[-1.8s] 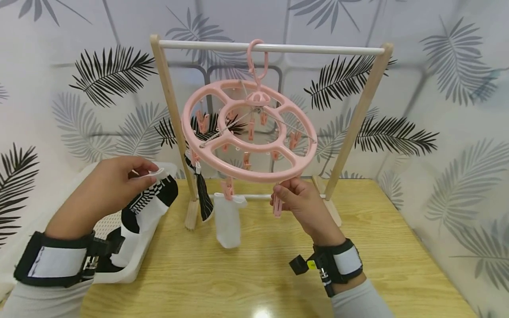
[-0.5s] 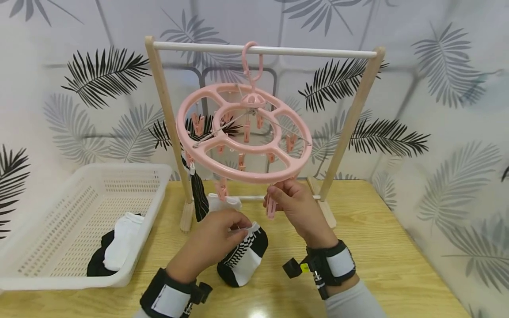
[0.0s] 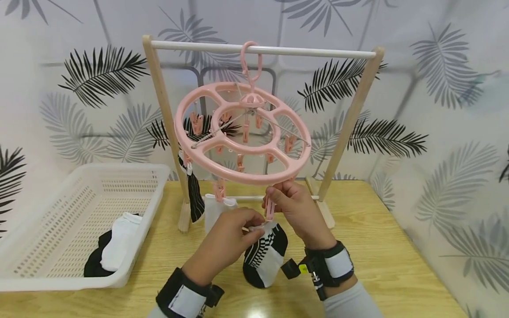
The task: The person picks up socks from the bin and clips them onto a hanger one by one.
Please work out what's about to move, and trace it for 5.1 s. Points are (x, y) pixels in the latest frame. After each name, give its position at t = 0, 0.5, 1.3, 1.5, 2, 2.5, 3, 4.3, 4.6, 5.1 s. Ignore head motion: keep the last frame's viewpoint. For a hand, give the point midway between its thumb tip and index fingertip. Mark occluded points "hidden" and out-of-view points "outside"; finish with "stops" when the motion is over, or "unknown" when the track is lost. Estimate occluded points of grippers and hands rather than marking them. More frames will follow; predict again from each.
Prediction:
pink round clip hanger: (243, 132) (243, 132) (244, 133) (244, 133) (243, 132) (242, 132) (248, 133) (253, 132) stops
black and white checkered sock: (265, 254) (264, 251) (264, 247) (266, 247) (269, 238) (265, 241) (266, 240) (236, 225) stops
right hand: (267, 189) (268, 190) (269, 190) (269, 191) (270, 190) (270, 189) (268, 189) (267, 194) (288, 193) (301, 178)

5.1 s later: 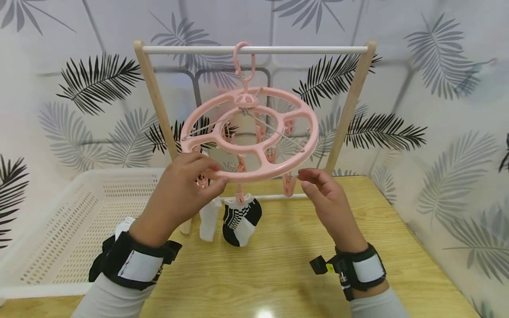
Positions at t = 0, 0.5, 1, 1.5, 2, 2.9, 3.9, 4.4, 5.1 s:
white sock: (123, 227) (123, 227) (123, 227) (123, 227) (123, 227) (123, 227) (123, 245) (122, 247) (122, 234)
left hand: (226, 176) (219, 176) (214, 174) (213, 166) (205, 161) (149, 194) (142, 218) (141, 221) (149, 204)
right hand: (299, 176) (278, 176) (274, 187) stops

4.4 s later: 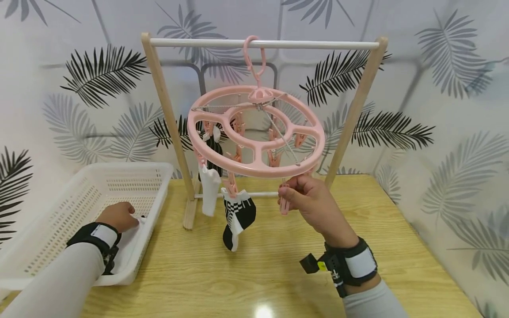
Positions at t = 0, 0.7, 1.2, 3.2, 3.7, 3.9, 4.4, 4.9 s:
white sock: (130, 242) (133, 229) (145, 205) hidden (277, 234) (276, 231) stops
left hand: (145, 216) (153, 200) (157, 184) unknown

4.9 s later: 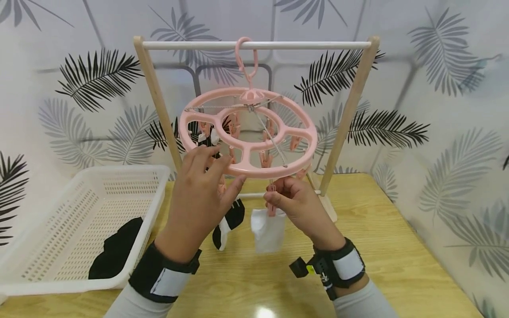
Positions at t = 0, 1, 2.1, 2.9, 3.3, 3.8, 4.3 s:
white sock: (268, 231) (261, 220) (240, 223) stops
left hand: (241, 168) (233, 174) (223, 173) (220, 172) (219, 171) (219, 159) (191, 154)
right hand: (267, 192) (265, 185) (300, 165) (287, 176) (290, 180) (287, 184) (286, 185)

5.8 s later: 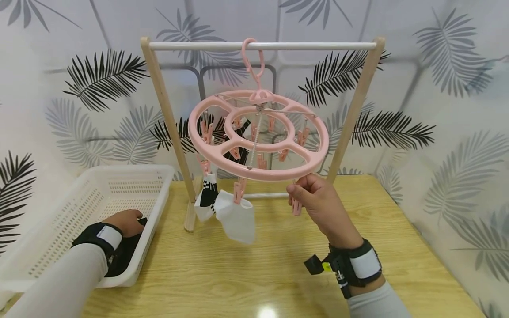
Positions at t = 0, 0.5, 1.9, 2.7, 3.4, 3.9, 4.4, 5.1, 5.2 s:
black sock: (125, 249) (125, 246) (122, 235) (126, 217) (128, 219) (134, 210) (150, 205) (251, 260) (263, 263)

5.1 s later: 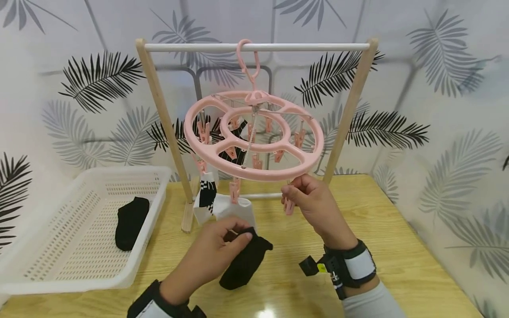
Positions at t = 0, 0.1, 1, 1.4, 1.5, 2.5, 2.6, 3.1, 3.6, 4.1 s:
black sock: (246, 259) (258, 262) (277, 241) (278, 244) (277, 243) (276, 234) (276, 237) (272, 233) (269, 229) (255, 223)
left hand: (252, 226) (261, 225) (274, 210) (274, 209) (273, 209) (271, 178) (268, 177) (258, 174) (251, 171) (243, 174)
right hand: (284, 188) (284, 188) (284, 189) (282, 189) (280, 190) (275, 193) (274, 193) (269, 192) stops

